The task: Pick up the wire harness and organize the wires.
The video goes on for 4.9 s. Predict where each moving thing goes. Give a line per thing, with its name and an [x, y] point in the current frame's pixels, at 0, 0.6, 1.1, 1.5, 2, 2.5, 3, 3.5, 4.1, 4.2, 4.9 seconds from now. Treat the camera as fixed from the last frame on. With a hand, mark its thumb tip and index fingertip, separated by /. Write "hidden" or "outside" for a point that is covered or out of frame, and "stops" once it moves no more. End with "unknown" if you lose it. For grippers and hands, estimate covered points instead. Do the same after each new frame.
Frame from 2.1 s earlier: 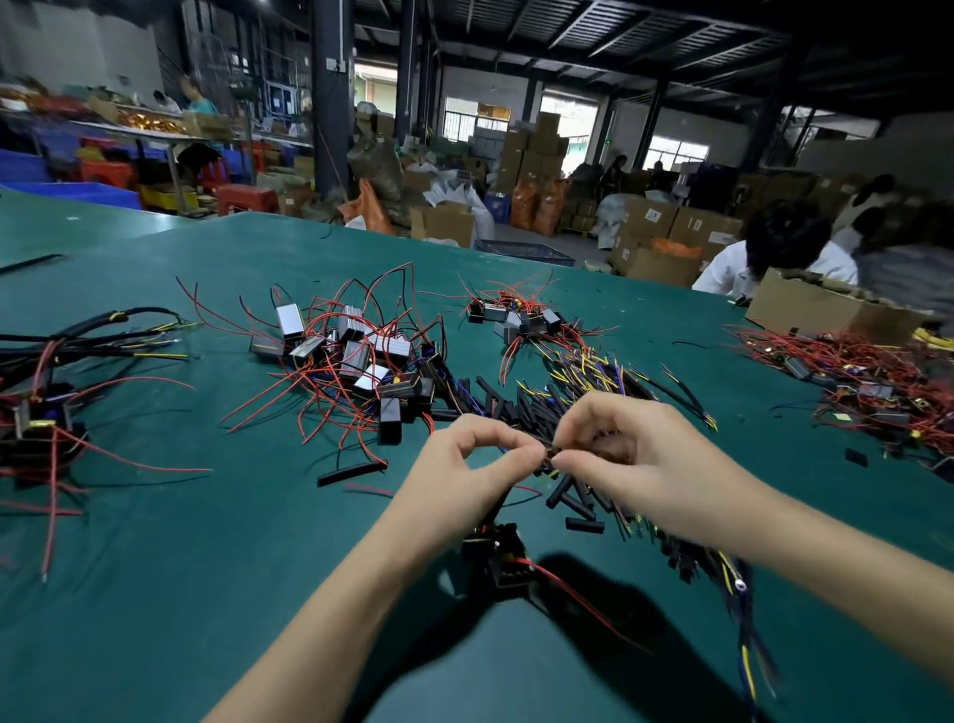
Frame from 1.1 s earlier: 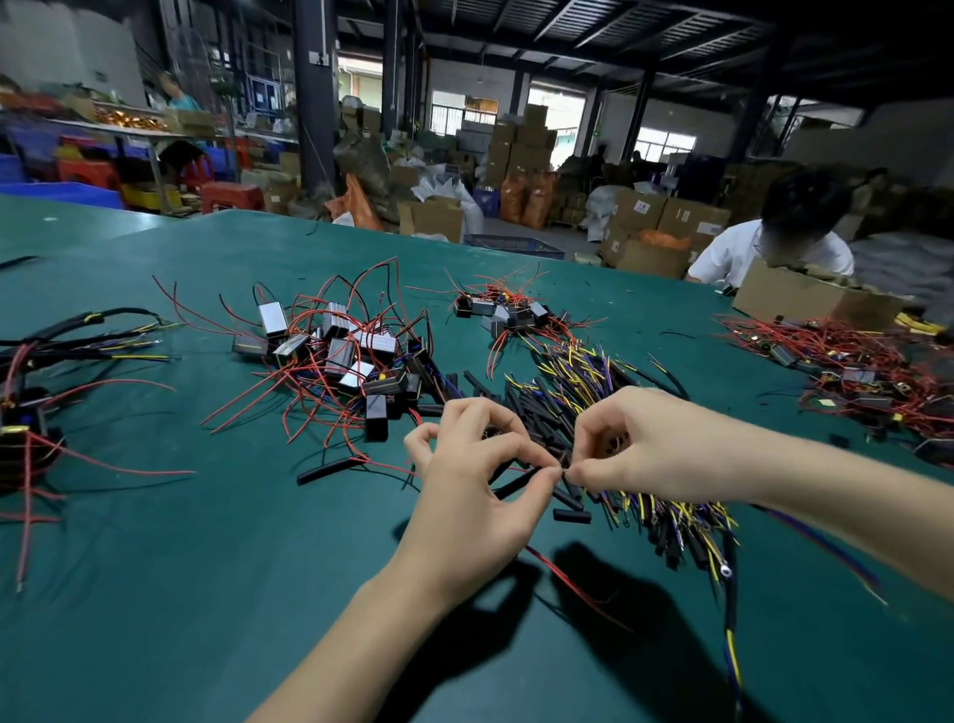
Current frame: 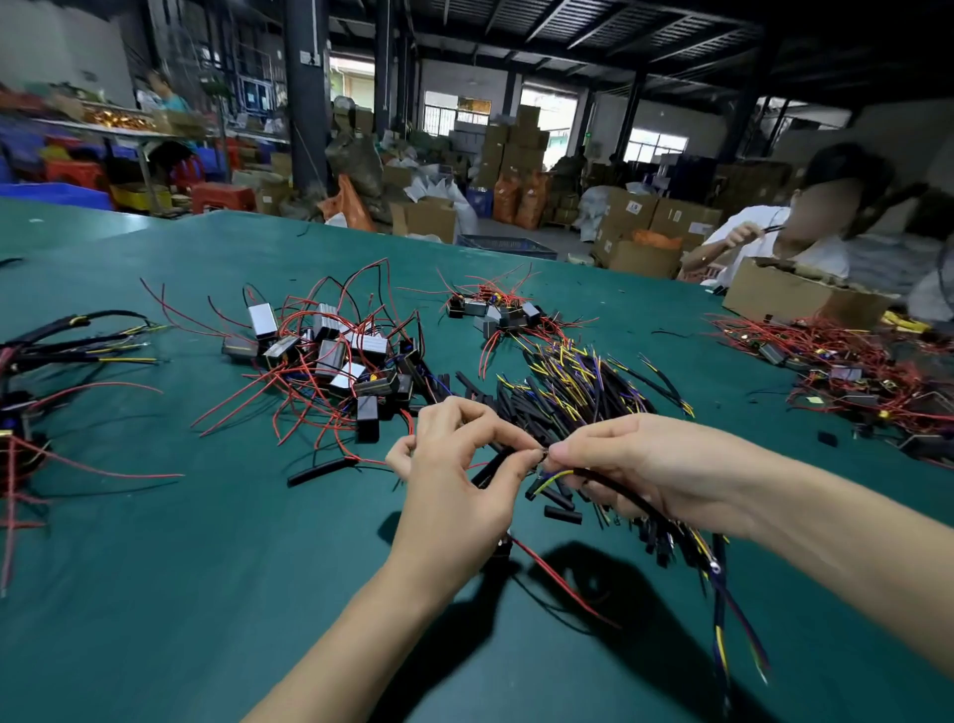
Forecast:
left hand: [543, 448]/[546, 453] [550, 453]/[545, 462] [551, 465]/[543, 449] [543, 451]/[528, 459] [546, 448]/[543, 455] [516, 424]/[532, 431] [523, 448]/[540, 443] [519, 447]/[525, 458] [515, 454]/[528, 446] [518, 457]/[530, 446] [529, 460]/[535, 460]
right hand: [537, 460]/[539, 481] [555, 452]/[554, 458] [555, 442]/[557, 456] [549, 446]/[553, 461] [577, 438]/[560, 451] [545, 427]/[542, 468] [554, 441]/[562, 426] [562, 435]/[551, 442] [547, 445]/[543, 455] [541, 443]/[539, 452] [532, 447]/[529, 448]

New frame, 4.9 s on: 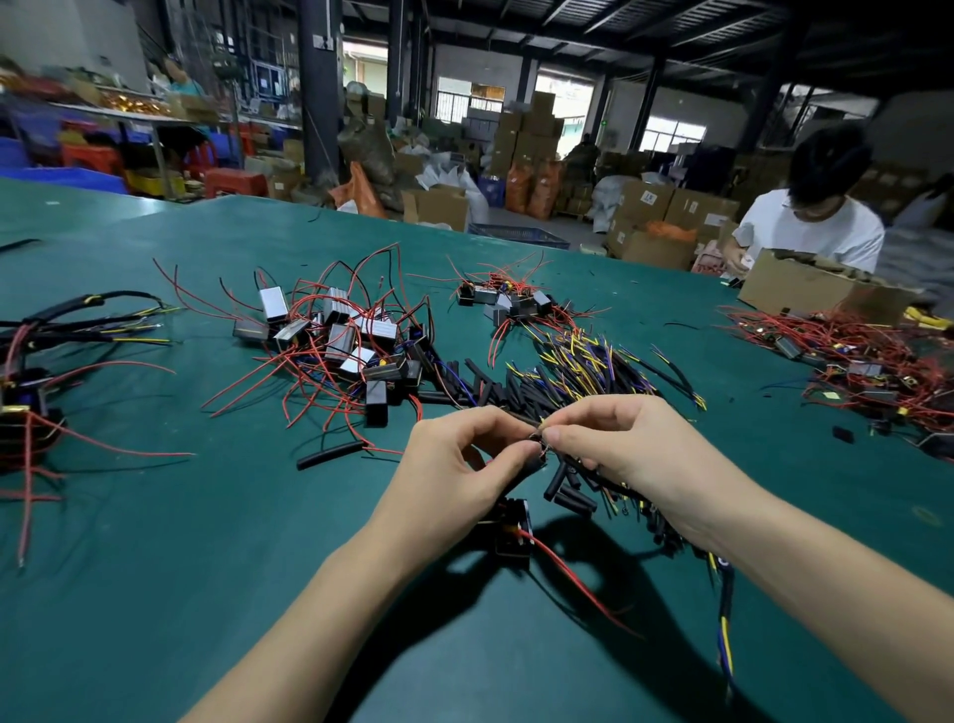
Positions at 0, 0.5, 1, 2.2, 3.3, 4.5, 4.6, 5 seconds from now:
left hand: [538, 447]/[544, 447] [540, 449]/[544, 449] [514, 464]/[515, 470] [526, 436]/[529, 447] [541, 436]/[546, 452] [548, 448]/[555, 461] [550, 452]/[556, 464] [558, 447]/[557, 452]
right hand: [541, 435]/[538, 435] [543, 425]/[542, 442] [541, 438]/[539, 458] [534, 425]/[533, 438] [545, 434]/[564, 441] [561, 442]/[569, 445] [577, 439]/[568, 438] [552, 424]/[551, 464]

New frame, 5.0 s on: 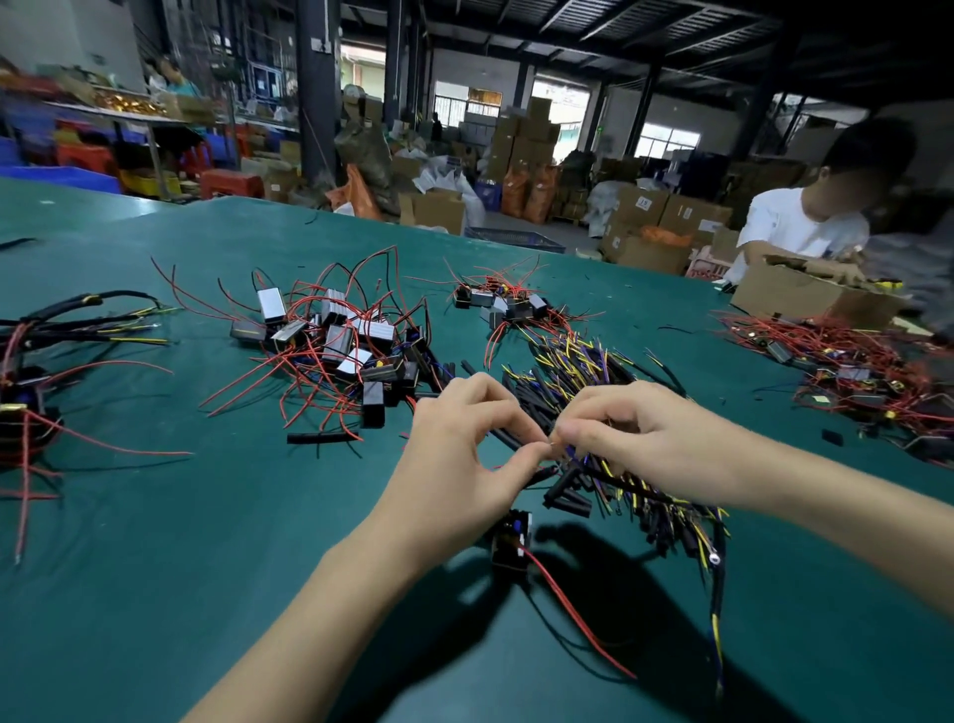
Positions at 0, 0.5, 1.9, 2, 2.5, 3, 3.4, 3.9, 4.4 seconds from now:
wire harness with metal modules and black sleeved cable: [510, 538] [513, 535] [497, 527] [492, 524] [506, 547] [507, 551] [493, 542] stops
left hand: [553, 446]/[552, 452] [551, 449]/[549, 454] [529, 451]/[541, 464] [526, 452]/[536, 463] [560, 454]/[536, 452] [536, 446]/[519, 462] [527, 439]/[539, 464] [523, 459]/[523, 446] [521, 471]/[529, 464]
right hand: [547, 424]/[546, 463] [544, 445]/[548, 463] [558, 435]/[555, 452] [550, 433]/[552, 448] [543, 435]/[548, 453] [543, 436]/[546, 449] [540, 431]/[545, 436] [554, 445]/[551, 449] [559, 440]/[554, 457]

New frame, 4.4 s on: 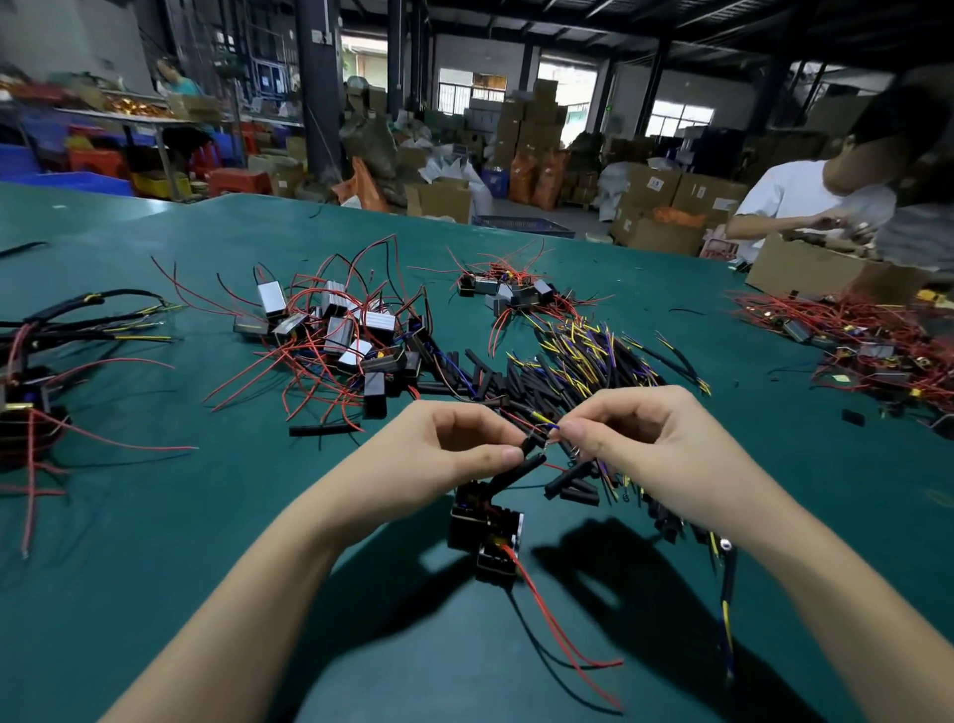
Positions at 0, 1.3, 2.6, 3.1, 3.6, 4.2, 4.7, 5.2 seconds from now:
wire harness with metal modules and black sleeved cable: [487, 532] [484, 527] [476, 514] [476, 519] [472, 522] [484, 537] [455, 511] [479, 421]
left hand: [521, 459]/[529, 452] [552, 439]/[545, 428] [526, 449]/[517, 441] [535, 441]/[524, 435] [544, 446]/[537, 449] [566, 450]/[560, 448] [496, 462]/[494, 416] [497, 465]/[485, 382]
right hand: [559, 426]/[554, 444] [549, 418]/[554, 410] [565, 416]/[560, 398] [569, 412]/[568, 390] [572, 423]/[569, 397] [570, 436]/[573, 414] [555, 427]/[543, 427] [560, 265]/[539, 275]

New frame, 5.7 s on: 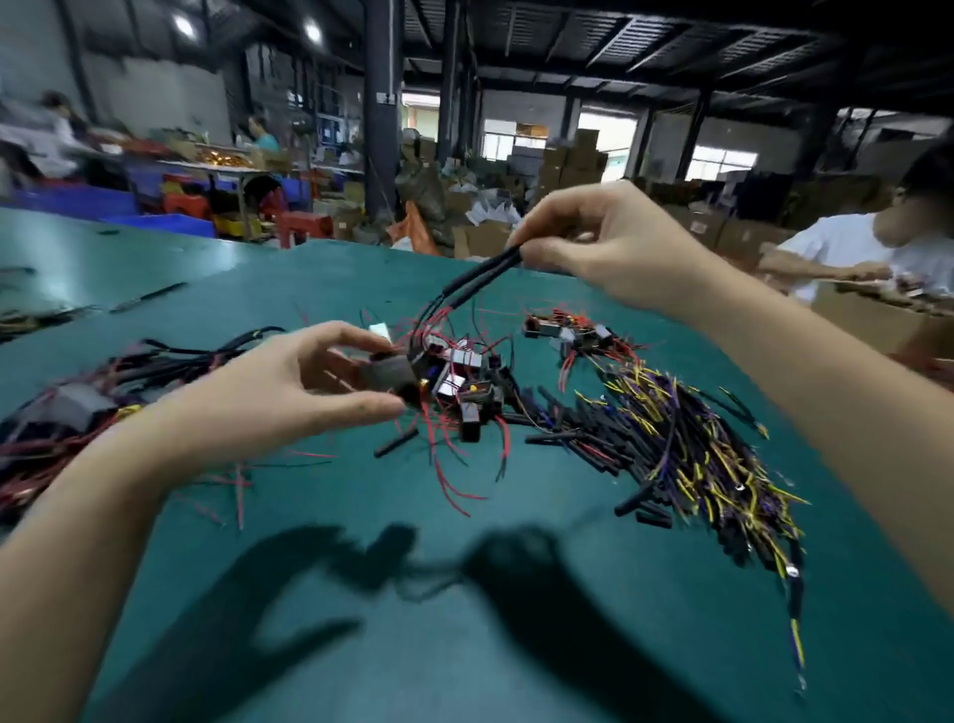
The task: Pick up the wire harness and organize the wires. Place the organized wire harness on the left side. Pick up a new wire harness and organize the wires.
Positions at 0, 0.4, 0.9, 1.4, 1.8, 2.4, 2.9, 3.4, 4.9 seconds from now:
wire harness with metal modules and black sleeved cable: [394, 376] [220, 363] [223, 503] [217, 519] [257, 509] [223, 514] stops
wire harness with metal modules and red and black leads: hidden hidden hidden hidden hidden hidden [496, 363] [510, 296] [544, 502]
left hand: [396, 412]/[405, 356] [306, 421]/[336, 400] [211, 545]/[199, 532] [190, 539]/[164, 537] [288, 520]/[218, 460] [541, 437]/[529, 424] [463, 424]/[476, 424] [464, 422]/[475, 423] [527, 408]/[541, 423]
right hand: [521, 251]/[507, 253] [363, 228]/[349, 226] [331, 387]/[302, 393] [297, 382]/[262, 372] [344, 441]/[298, 419] [620, 319]/[605, 310] [508, 348]/[524, 342] [550, 237]/[542, 243] [553, 417]/[541, 404]

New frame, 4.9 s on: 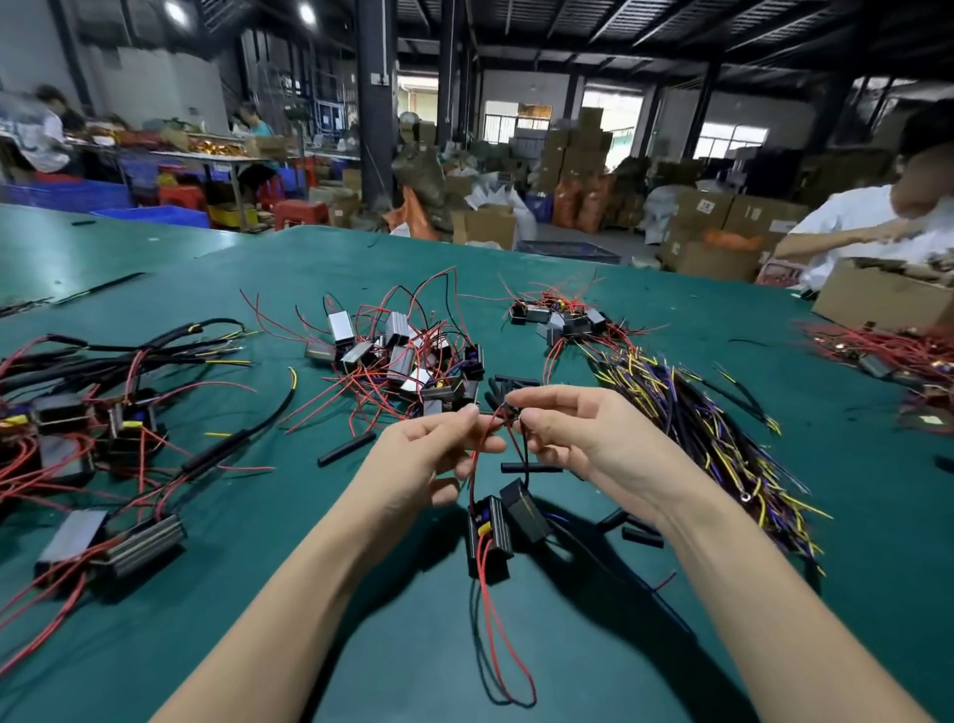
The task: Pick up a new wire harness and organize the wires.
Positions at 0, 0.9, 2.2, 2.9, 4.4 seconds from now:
wire harness with metal modules and red and black leads: [507, 523] [510, 478] [462, 484] [472, 525] [476, 530]
black heat-shrink sleeve: hidden hidden [604, 519] [564, 386] [589, 378]
left hand: [483, 411]/[504, 427] [455, 395]/[480, 406] [454, 377]/[469, 357] [509, 429]/[517, 429] [521, 437]/[528, 438]
right hand: [520, 419]/[505, 404] [553, 386]/[542, 398] [604, 516]/[606, 504] [569, 381]/[570, 377] [588, 375]/[584, 367]

